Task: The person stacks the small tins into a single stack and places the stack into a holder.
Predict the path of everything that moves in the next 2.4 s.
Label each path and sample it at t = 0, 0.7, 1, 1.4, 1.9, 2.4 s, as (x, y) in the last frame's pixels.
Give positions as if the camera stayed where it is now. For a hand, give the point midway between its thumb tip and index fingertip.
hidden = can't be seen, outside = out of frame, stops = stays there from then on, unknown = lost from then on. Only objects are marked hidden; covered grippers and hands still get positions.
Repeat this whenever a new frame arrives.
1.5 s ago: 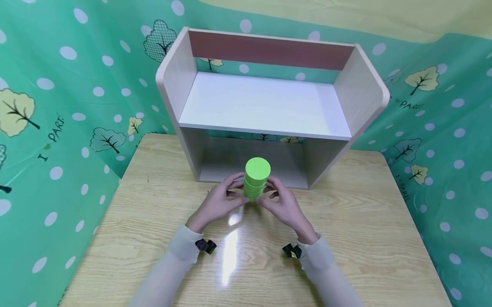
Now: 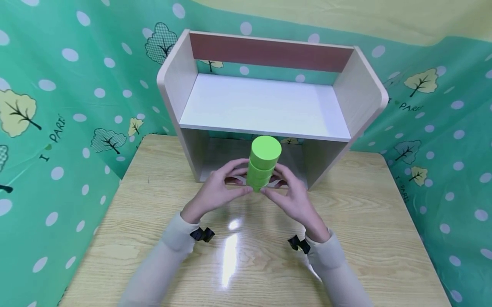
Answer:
stack of green tins: (262, 163) (266, 144) (268, 136) (270, 122) (275, 95) (270, 84)
left hand: (247, 176) (250, 161) (252, 154) (254, 141) (259, 117) (257, 105)
right hand: (262, 178) (266, 162) (267, 155) (269, 143) (272, 119) (269, 106)

